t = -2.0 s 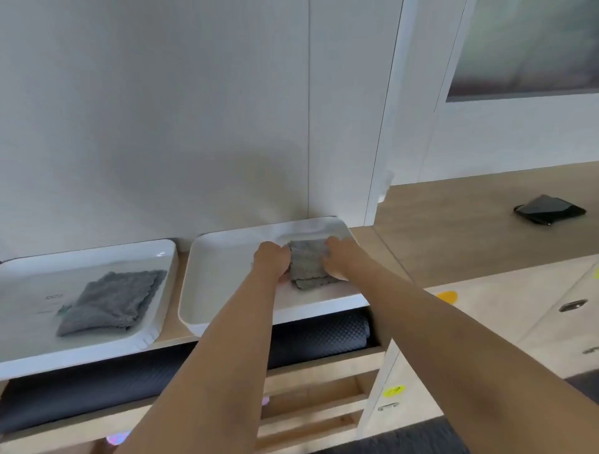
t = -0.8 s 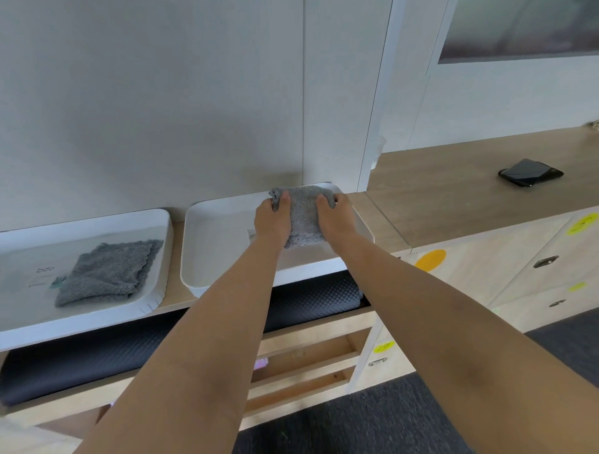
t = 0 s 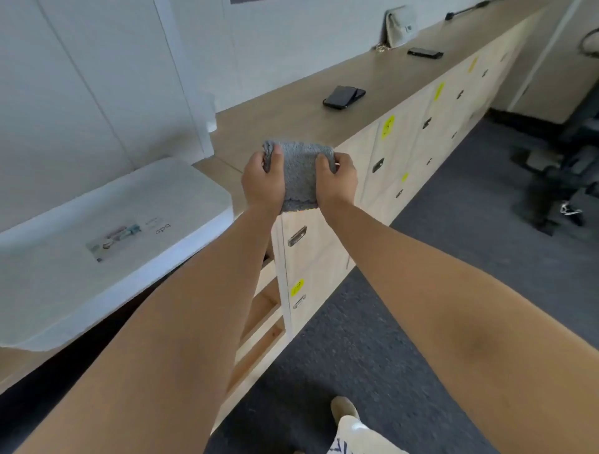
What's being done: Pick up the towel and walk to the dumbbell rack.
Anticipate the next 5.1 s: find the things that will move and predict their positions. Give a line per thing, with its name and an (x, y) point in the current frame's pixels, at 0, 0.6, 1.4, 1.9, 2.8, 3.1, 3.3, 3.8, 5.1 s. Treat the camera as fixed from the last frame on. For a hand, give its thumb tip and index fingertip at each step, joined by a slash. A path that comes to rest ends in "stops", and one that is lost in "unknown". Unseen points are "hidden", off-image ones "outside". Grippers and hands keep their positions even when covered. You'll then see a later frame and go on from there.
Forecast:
folded gray towel: (299, 174) (457, 209) outside outside outside outside outside outside outside
left hand: (277, 148)/(272, 172) (445, 180)/(429, 199) outside outside outside outside outside outside outside
right hand: (324, 156)/(325, 159) (490, 203)/(487, 214) outside outside outside outside outside outside outside

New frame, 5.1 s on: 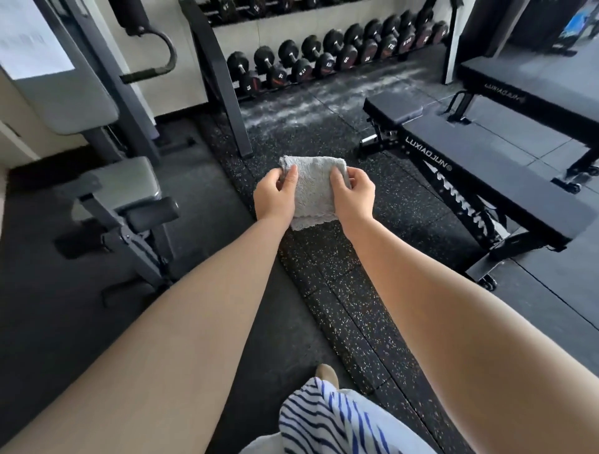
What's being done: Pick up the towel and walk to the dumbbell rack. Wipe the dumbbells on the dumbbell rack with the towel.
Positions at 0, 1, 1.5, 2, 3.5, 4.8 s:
folded gray towel: (314, 190) (280, 80) (275, 53) (283, 24) outside outside
left hand: (295, 165)/(287, 191) (266, 64)/(262, 76) (262, 41)/(260, 52) (271, 13)/(271, 24) outside outside
right hand: (334, 167)/(334, 173) (291, 63)/(293, 69) (284, 41)/(285, 46) (288, 11)/(289, 16) outside outside

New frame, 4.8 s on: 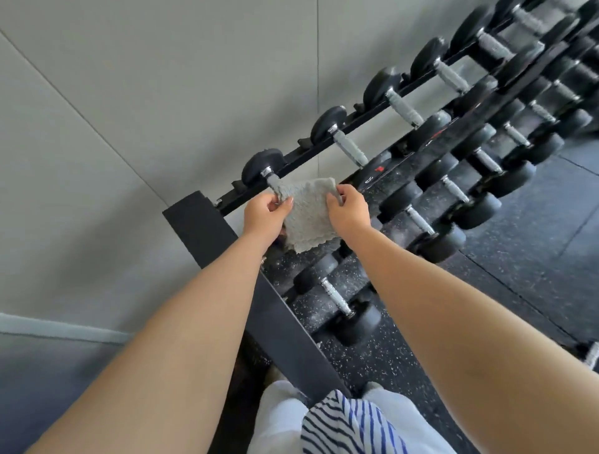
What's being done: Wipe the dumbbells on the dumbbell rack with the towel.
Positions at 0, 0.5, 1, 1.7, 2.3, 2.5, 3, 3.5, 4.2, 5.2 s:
folded gray towel: (309, 213) (300, 220) (296, 213) (301, 208) (308, 208) (303, 207) (310, 207) (303, 209) (301, 209) (288, 220)
left hand: (293, 197)/(286, 210) (286, 210)/(284, 214) (284, 204)/(277, 199) (296, 192)/(293, 195) (298, 188)/(292, 194) (296, 188)/(291, 194) (298, 187)/(293, 194) stops
right hand: (332, 192)/(331, 190) (326, 210)/(328, 205) (304, 199)/(327, 194) (304, 197)/(319, 190) (311, 198)/(324, 187) (302, 203)/(322, 191) (315, 196)/(310, 198) (304, 200)/(319, 189) (300, 206)/(319, 190) (296, 212)/(312, 194)

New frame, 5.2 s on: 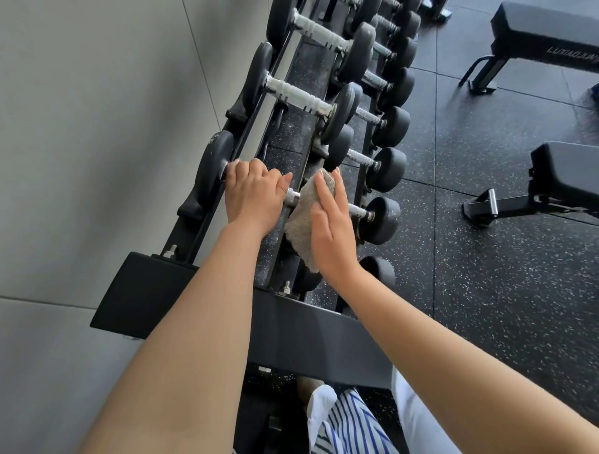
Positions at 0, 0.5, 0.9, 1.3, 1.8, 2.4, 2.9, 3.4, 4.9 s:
folded gray towel: (306, 219) (315, 219) (324, 214) (274, 172) (218, 167) (234, 163) (238, 154) (232, 160) (236, 164)
left hand: (286, 171)/(273, 180) (319, 185)/(304, 189) (319, 181)/(305, 194) (253, 133)/(246, 137) (192, 135)/(182, 143) (237, 145)/(233, 132) (235, 123)/(237, 127) (233, 146)/(235, 139) (234, 136)/(242, 126)
right hand: (317, 203)/(318, 170) (323, 196)/(325, 206) (343, 210)/(338, 209) (301, 159)/(308, 156) (239, 151)/(247, 149) (263, 158)/(265, 183) (267, 146)/(269, 194) (265, 145)/(267, 190) (265, 148)/(272, 187)

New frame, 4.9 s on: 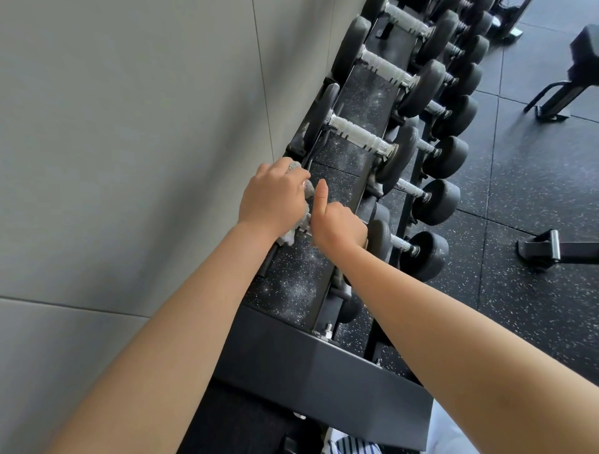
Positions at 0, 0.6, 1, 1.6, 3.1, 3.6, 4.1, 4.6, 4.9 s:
folded gray towel: (294, 204) (282, 221) (274, 221) (306, 213) (398, 145) (385, 148) stops
left hand: (296, 179)/(304, 168) (276, 194)/(263, 159) (278, 195)/(260, 194) (295, 170)/(288, 179) (395, 111)/(374, 122) (373, 113)/(357, 108) (341, 119)/(334, 92) (346, 149)/(355, 113) (340, 155)/(354, 114)
right hand: (323, 189)/(323, 225) (325, 184)/(322, 230) (322, 187)/(303, 209) (342, 179)/(337, 207) (434, 122)/(431, 124) (407, 123)/(412, 116) (402, 124)/(414, 115) (412, 123)/(416, 115) (405, 128)/(416, 111)

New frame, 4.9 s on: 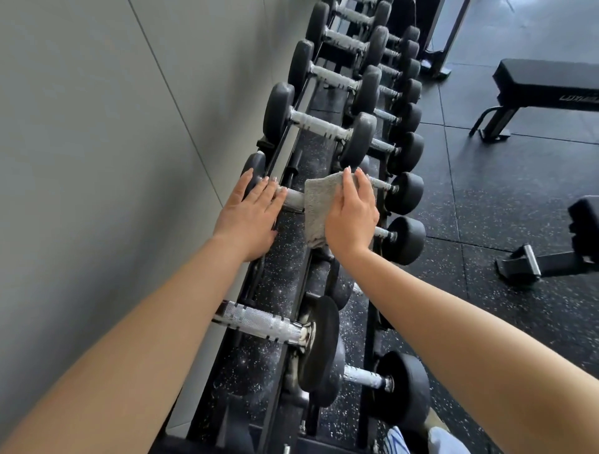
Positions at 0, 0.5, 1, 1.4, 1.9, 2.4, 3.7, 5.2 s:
folded gray towel: (322, 208) (330, 196) (329, 206) (326, 208) (330, 200) (331, 204) (333, 197) (317, 165)
left hand: (278, 223)/(284, 179) (292, 210)/(291, 175) (302, 183)/(288, 172) (304, 186)/(289, 175) (308, 192)/(288, 175) (311, 197)/(286, 174) (306, 192)/(286, 173) (307, 163)/(299, 175)
right hand: (339, 187)/(349, 167) (332, 177)/(327, 174) (335, 180)/(344, 167) (334, 190)/(349, 172) (337, 176)/(346, 166) (336, 180)/(344, 168) (338, 175)/(333, 185) (323, 143)/(329, 137)

